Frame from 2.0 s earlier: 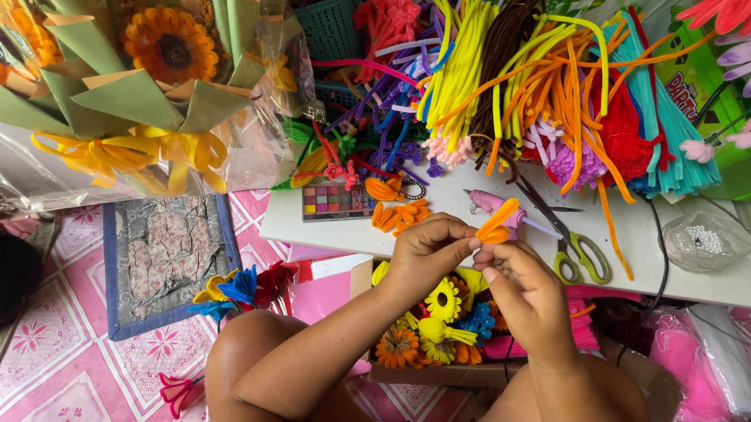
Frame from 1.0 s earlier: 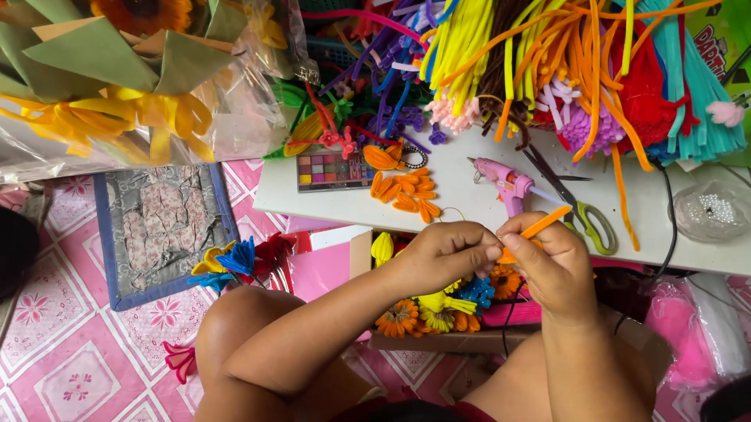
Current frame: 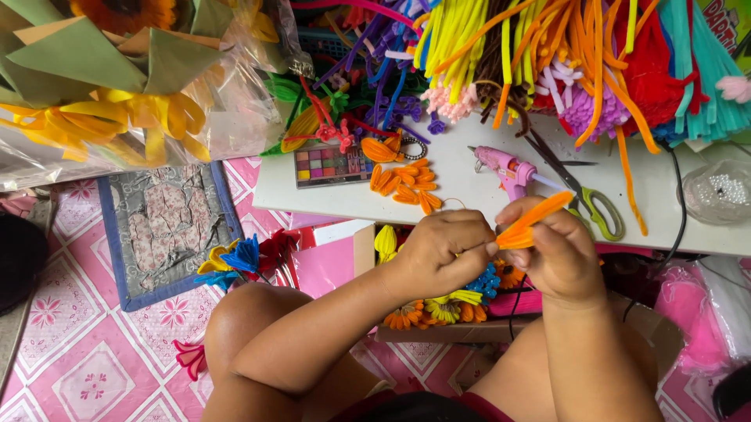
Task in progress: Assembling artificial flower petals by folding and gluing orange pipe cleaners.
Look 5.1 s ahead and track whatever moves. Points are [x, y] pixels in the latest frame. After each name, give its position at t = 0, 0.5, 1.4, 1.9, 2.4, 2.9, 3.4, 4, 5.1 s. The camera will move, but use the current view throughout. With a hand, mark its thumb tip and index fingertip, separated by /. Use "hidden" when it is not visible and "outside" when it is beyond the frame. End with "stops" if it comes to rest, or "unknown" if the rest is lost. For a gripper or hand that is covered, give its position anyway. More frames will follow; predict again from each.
folded orange pipe cleaner petal: [523, 230] [518, 216] [465, 178] [447, 172] [455, 177] [450, 176] [459, 182] [494, 226] [497, 208]
pink hot glue gun: [510, 170] [510, 170] [510, 170] [568, 237] [568, 247] [561, 248] [526, 171] stops
left hand: [492, 244]/[482, 263] [486, 236]/[486, 229] [457, 199]/[451, 199] [440, 191]/[445, 186] [447, 198]/[448, 196] [443, 195]/[444, 193] [445, 202]/[439, 200] [458, 234]/[461, 226] [489, 219]/[477, 224]
right hand: [536, 227]/[505, 217] [512, 228]/[506, 218] [532, 231]/[550, 216] [561, 248]/[537, 212] [551, 262]/[542, 247] [543, 262]/[536, 251] [510, 189]/[520, 195] [533, 232]/[532, 216] [501, 222]/[501, 225]

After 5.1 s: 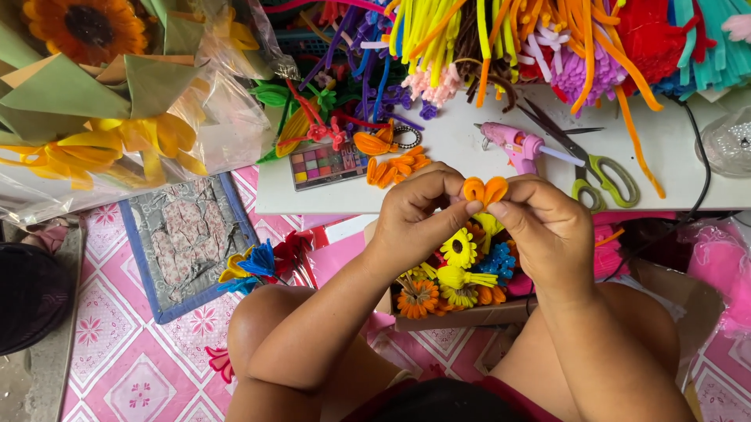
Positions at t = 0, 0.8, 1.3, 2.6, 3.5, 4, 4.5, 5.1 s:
folded orange pipe cleaner petal: [485, 191] [492, 185] [498, 180] [508, 220] [502, 225] [510, 222] [518, 226] [533, 265]
left hand: [476, 204]/[465, 210] [482, 203]/[473, 204] [483, 199]/[483, 195] [488, 244]/[482, 242] [481, 240]/[474, 255] [478, 233]/[482, 237] [483, 244]/[487, 248] [498, 271]/[496, 273]
right hand: [492, 205]/[493, 208] [491, 206]/[492, 213] [500, 200]/[503, 207] [487, 219]/[479, 203] [522, 221]/[506, 187] [560, 244]/[500, 228] [532, 254]/[519, 242] [537, 258]/[526, 245]

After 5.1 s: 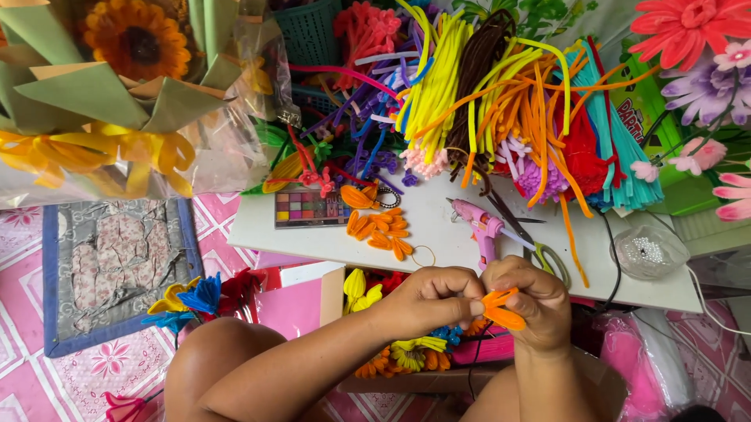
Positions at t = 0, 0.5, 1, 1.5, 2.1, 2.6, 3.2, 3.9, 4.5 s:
folded orange pipe cleaner petal: [501, 308] [500, 302] [355, 197] [348, 197] [355, 200] [353, 215] stops
left hand: [474, 311]/[473, 313] [471, 304]/[469, 310] [346, 209]/[344, 210] [340, 221]/[336, 219] [350, 217]/[348, 215] [338, 220]/[335, 222] [354, 253]/[349, 258] [368, 255]/[373, 243] [361, 268]/[375, 250]
right hand: [508, 301]/[499, 290] [542, 286]/[512, 256] [545, 263]/[546, 253] [489, 266]/[489, 255] [465, 275]/[455, 268] [476, 280]/[468, 273] [472, 282]/[463, 271] [469, 280]/[459, 269] [409, 248]/[408, 227]

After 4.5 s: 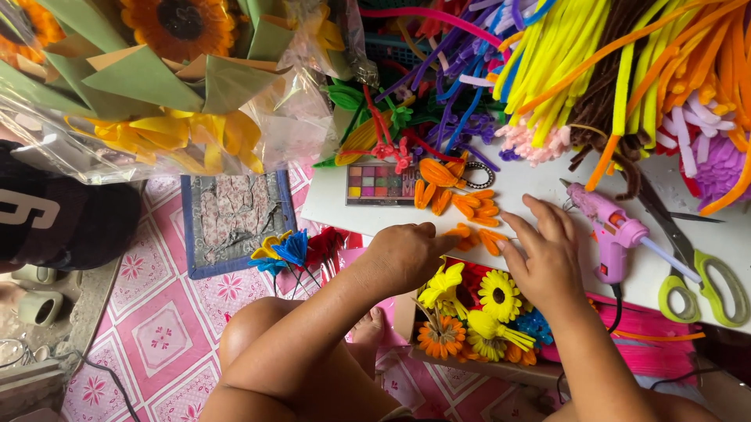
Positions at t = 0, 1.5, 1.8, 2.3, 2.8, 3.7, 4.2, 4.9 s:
long orange pipe cleaner: [598, 45] [598, 45] [598, 45] [598, 45] [598, 45] [598, 45] [684, 11] [740, 102]
left hand: [436, 258]/[456, 238] [468, 242]/[491, 228] [460, 197]/[478, 185] [438, 193]/[445, 191] [464, 206]/[471, 195] [514, 270]/[524, 253] [523, 299]/[529, 277] [589, 111]/[603, 101]
right hand: [502, 240]/[504, 215] [548, 256]/[544, 234] [574, 273]/[569, 250] [651, 297]/[656, 271] [654, 301]/[661, 272] outside [718, 0]/outside [723, 93]/outside

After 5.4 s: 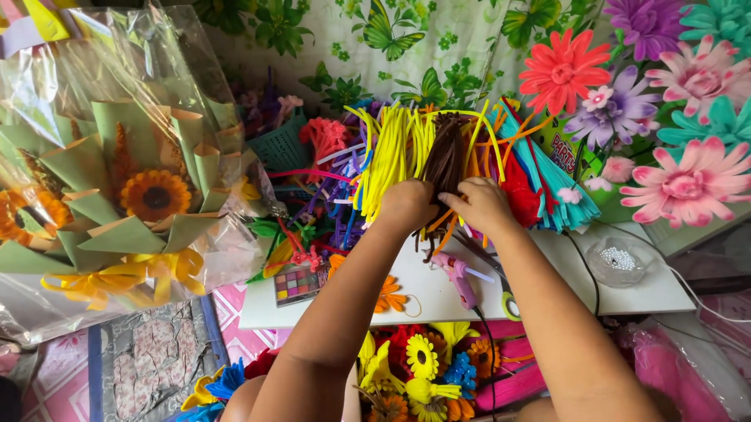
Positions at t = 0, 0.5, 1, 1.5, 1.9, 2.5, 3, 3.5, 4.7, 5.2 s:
brown pipe cleaner: [429, 217] [418, 236] [388, 349] [459, 348] [461, 341] [439, 332] [433, 325] [436, 339] [418, 345] [422, 323]
long orange pipe cleaner: [460, 206] [456, 206] [438, 183] stops
left hand: [432, 208]/[425, 200] [406, 239]/[409, 238] [382, 376]/[387, 358] [447, 342]/[460, 312] [445, 345]/[451, 338] [428, 332]/[426, 324] [421, 328]/[421, 324] [423, 338]/[420, 338] [407, 352]/[411, 345] [414, 327]/[414, 326]
right hand: [445, 195]/[456, 191] [443, 197]/[457, 190] [407, 368]/[390, 343] [471, 357]/[467, 347] [475, 350]/[475, 340] [453, 343]/[450, 334] [445, 338]/[444, 327] [450, 351]/[448, 342] [431, 350]/[426, 344] [431, 336]/[428, 327]

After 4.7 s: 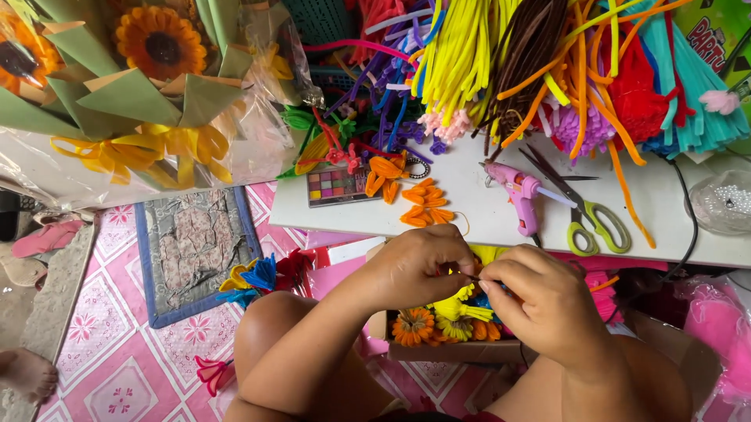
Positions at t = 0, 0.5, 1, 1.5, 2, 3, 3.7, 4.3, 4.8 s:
brown pipe cleaner: [474, 277] [484, 252] [476, 272] [490, 267] [479, 285] [475, 291] [483, 280] [476, 283] [484, 270]
left hand: [459, 281]/[466, 274] [475, 257]/[474, 255] [462, 278]/[462, 276] [479, 268]/[480, 264] [466, 293]/[473, 287] [468, 290]/[467, 285] [474, 274]/[473, 274] [467, 285]/[467, 279] [476, 272]/[475, 272]
right hand: [489, 285]/[485, 279] [492, 269]/[490, 258] [486, 279]/[487, 267] [498, 278]/[498, 270] [490, 295]/[487, 282] [478, 293]/[480, 298] [494, 276]/[492, 277] [480, 286]/[481, 287] [493, 267]/[493, 270]

